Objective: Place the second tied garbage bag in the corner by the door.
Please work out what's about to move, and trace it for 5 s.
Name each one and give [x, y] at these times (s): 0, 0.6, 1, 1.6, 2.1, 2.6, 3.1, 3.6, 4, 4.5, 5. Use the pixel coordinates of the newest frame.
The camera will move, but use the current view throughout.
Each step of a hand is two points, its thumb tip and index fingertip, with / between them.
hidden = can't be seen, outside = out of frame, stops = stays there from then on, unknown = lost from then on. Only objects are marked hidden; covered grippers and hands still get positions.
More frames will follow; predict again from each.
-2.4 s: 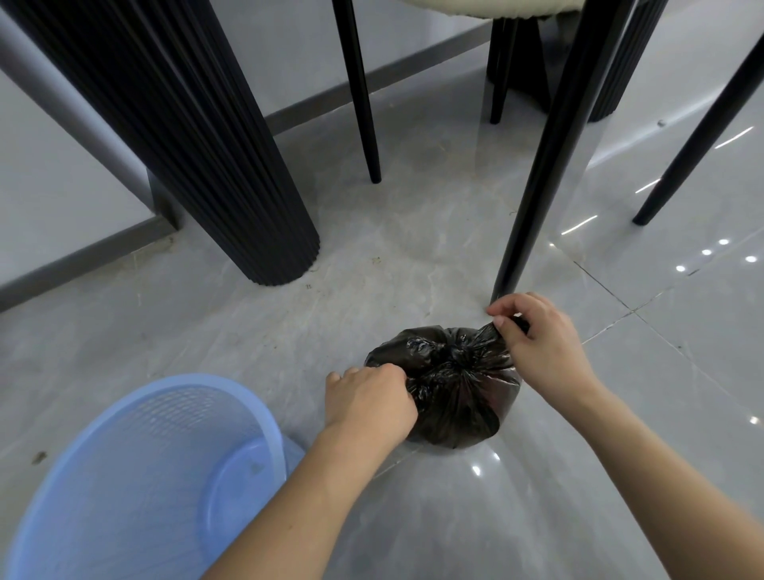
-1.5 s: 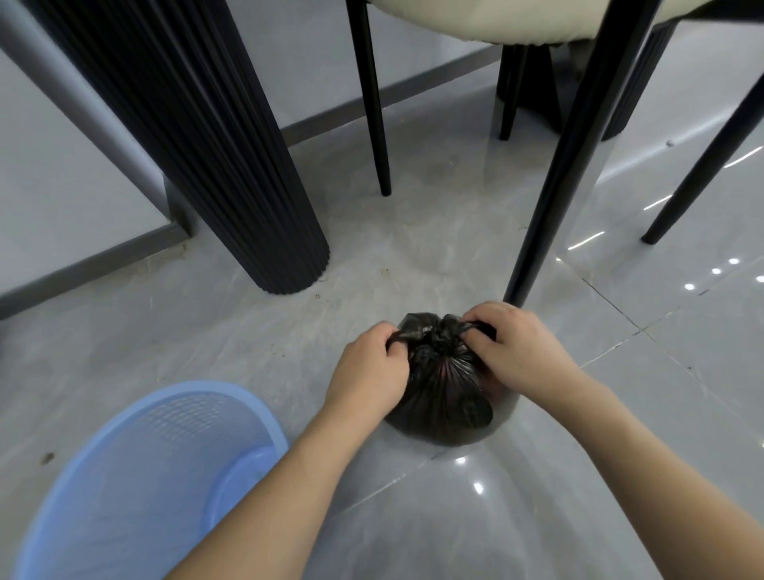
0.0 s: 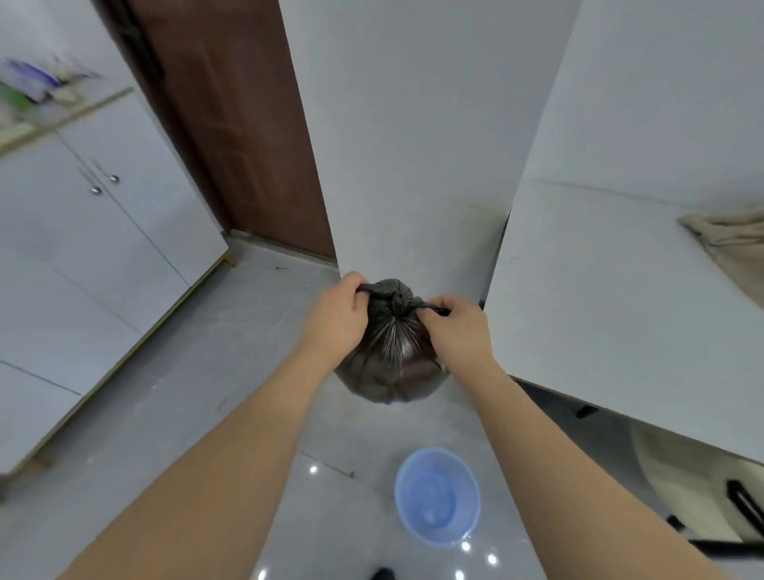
black plastic garbage bag: [392, 347] [316, 293] [341, 253] [378, 310] [380, 317] [384, 320] [384, 320] [384, 320] hidden hidden hidden
left hand: [360, 291]/[368, 289] [299, 244]/[305, 250] [332, 220]/[337, 224] [369, 297]/[371, 298] [372, 311]/[373, 307] [358, 208]/[359, 201] [331, 83]/[334, 69] [400, 104]/[415, 88] [586, 217]/[617, 189] unknown
right hand: [424, 308]/[418, 311] [345, 263]/[340, 264] [366, 232]/[363, 231] [388, 303]/[386, 302] [387, 317]/[390, 315] [385, 216]/[398, 212] [394, 126]/[419, 117] [463, 156]/[502, 146] [670, 369]/[749, 365] unknown

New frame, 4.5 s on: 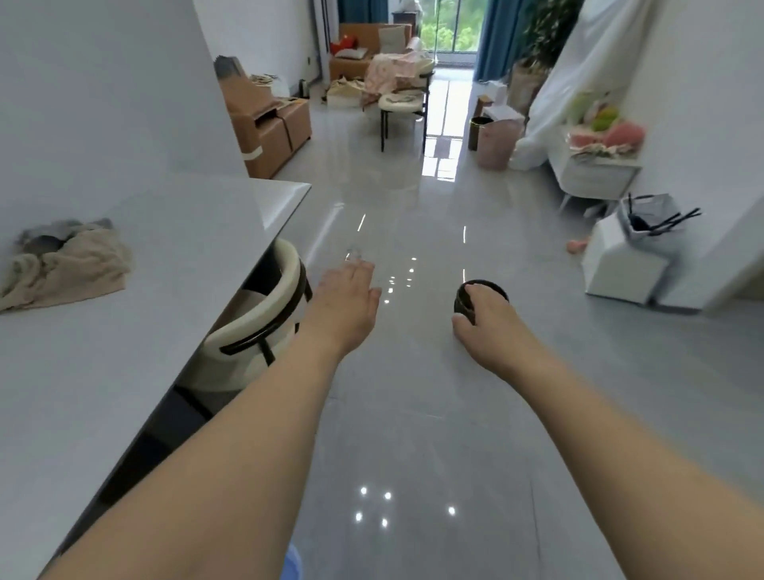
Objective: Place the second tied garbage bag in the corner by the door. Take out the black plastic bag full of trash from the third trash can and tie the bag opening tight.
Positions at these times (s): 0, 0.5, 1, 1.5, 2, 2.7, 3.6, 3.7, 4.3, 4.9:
left hand: [373, 289]/[366, 270] [470, 212]/[464, 200] [513, 201]/[505, 196] [480, 269]/[470, 269] [453, 310]/[456, 319] [458, 306]/[461, 308] [462, 283]/[467, 288] [464, 283]/[463, 287] [465, 285]/[462, 284] [467, 303]/[460, 305]
right hand: [460, 314]/[462, 302] [529, 234]/[531, 222] [569, 209]/[563, 205] [527, 276]/[529, 279] [508, 327]/[506, 336] [511, 314]/[506, 316] [519, 285]/[515, 285] [517, 286]/[516, 286] [512, 286]/[516, 286] [526, 293]/[523, 289]

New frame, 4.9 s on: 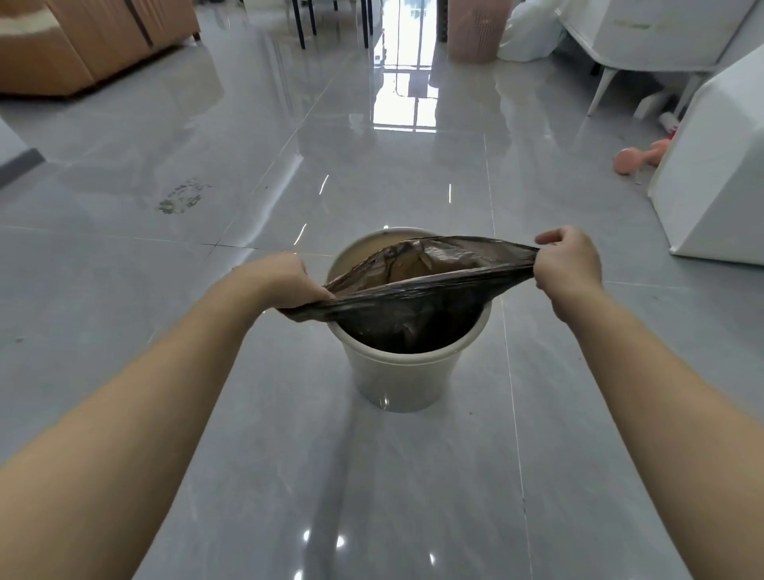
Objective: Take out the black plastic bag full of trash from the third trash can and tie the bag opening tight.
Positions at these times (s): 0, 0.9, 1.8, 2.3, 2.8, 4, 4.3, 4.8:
black plastic garbage bag: [412, 294] [412, 301] [182, 156] [202, 347] [268, 425] [275, 484] [265, 447] [214, 442]
left hand: [333, 299]/[302, 308] [339, 289]/[342, 294] outside [98, 267]/[89, 294] [216, 405]/[205, 343] [198, 499]/[203, 504] [163, 420]/[169, 427] [145, 503]/[136, 503]
right hand: [549, 252]/[536, 240] [491, 274]/[490, 285] [199, 53]/[199, 37] [236, 269]/[252, 249] [319, 333]/[301, 338] [305, 508]/[347, 444] [280, 455]/[299, 387] [263, 476]/[331, 438]

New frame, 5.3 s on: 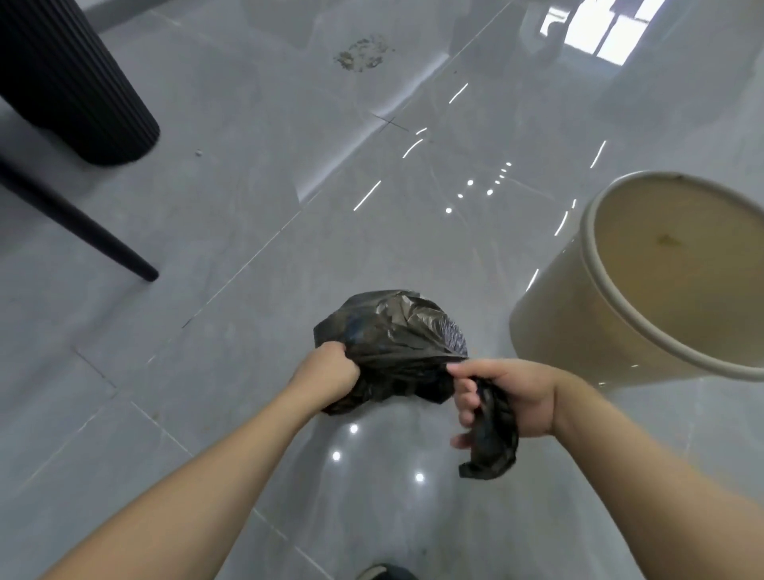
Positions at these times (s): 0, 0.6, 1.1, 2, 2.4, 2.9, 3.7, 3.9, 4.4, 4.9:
black plastic garbage bag: [394, 349] [429, 356] [416, 377] [428, 375] [437, 378] [433, 379] [439, 383] stops
left hand: [345, 366]/[351, 369] [412, 442]/[421, 435] [341, 405]/[341, 392] [422, 303]/[430, 315] [437, 306]/[449, 313] [419, 311]/[435, 318] [422, 317]/[433, 325] [421, 317]/[427, 327] [413, 319]/[421, 330] [434, 297]/[439, 309]
right hand: [442, 373]/[474, 385] [489, 322]/[483, 306] [392, 378]/[380, 378] [426, 384]/[438, 387] [463, 408]/[459, 391] [467, 363]/[483, 370] [480, 378]/[479, 380] [478, 374]/[472, 370] [488, 368]/[478, 372] [480, 370]/[490, 377]

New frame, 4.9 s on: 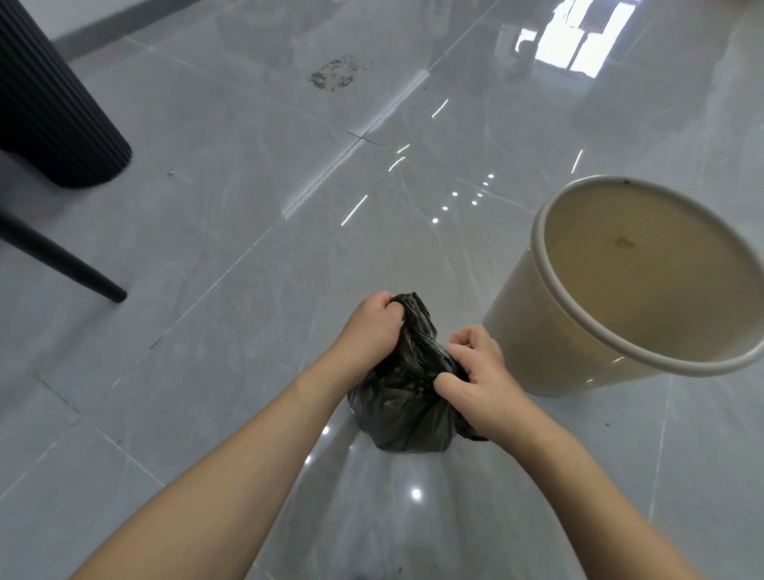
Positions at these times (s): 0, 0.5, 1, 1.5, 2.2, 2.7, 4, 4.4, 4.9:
black plastic garbage bag: [406, 389] [409, 397] [422, 399] [433, 393] [431, 394] [436, 393] [427, 395] [436, 400] [433, 398]
left hand: [398, 307]/[403, 319] [401, 324]/[401, 311] [418, 362]/[428, 369] [409, 346]/[408, 350] [407, 353]/[410, 326] [417, 369]/[414, 358] [391, 335]/[395, 337] [412, 368]/[416, 358] [422, 373]/[399, 348]
right hand: [441, 378]/[452, 384] [452, 365]/[452, 366] [451, 369]/[445, 335] [462, 356]/[457, 361] [459, 349]/[435, 361] [458, 352]/[428, 363] [436, 362]/[414, 376] [451, 350]/[427, 362] [452, 360]/[432, 369]

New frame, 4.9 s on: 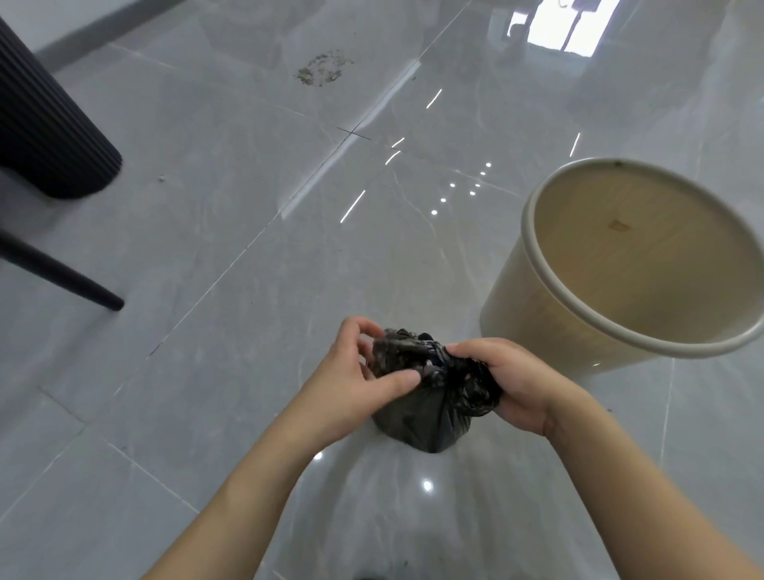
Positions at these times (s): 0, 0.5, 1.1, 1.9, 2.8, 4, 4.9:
black plastic garbage bag: [427, 392] [419, 391] [416, 390] [407, 394] [402, 394] [410, 427] [428, 424]
left hand: [415, 368]/[391, 344] [353, 327]/[364, 357] [327, 383]/[332, 382] [346, 376]/[336, 388] [339, 418]/[347, 420] [393, 348]/[406, 360] [431, 383]/[433, 380]
right hand: [446, 353]/[427, 363] [455, 328]/[455, 358] [471, 332]/[482, 353] [444, 383]/[491, 406] [413, 353]/[396, 370] [438, 382]/[441, 381] [449, 376]/[448, 382]

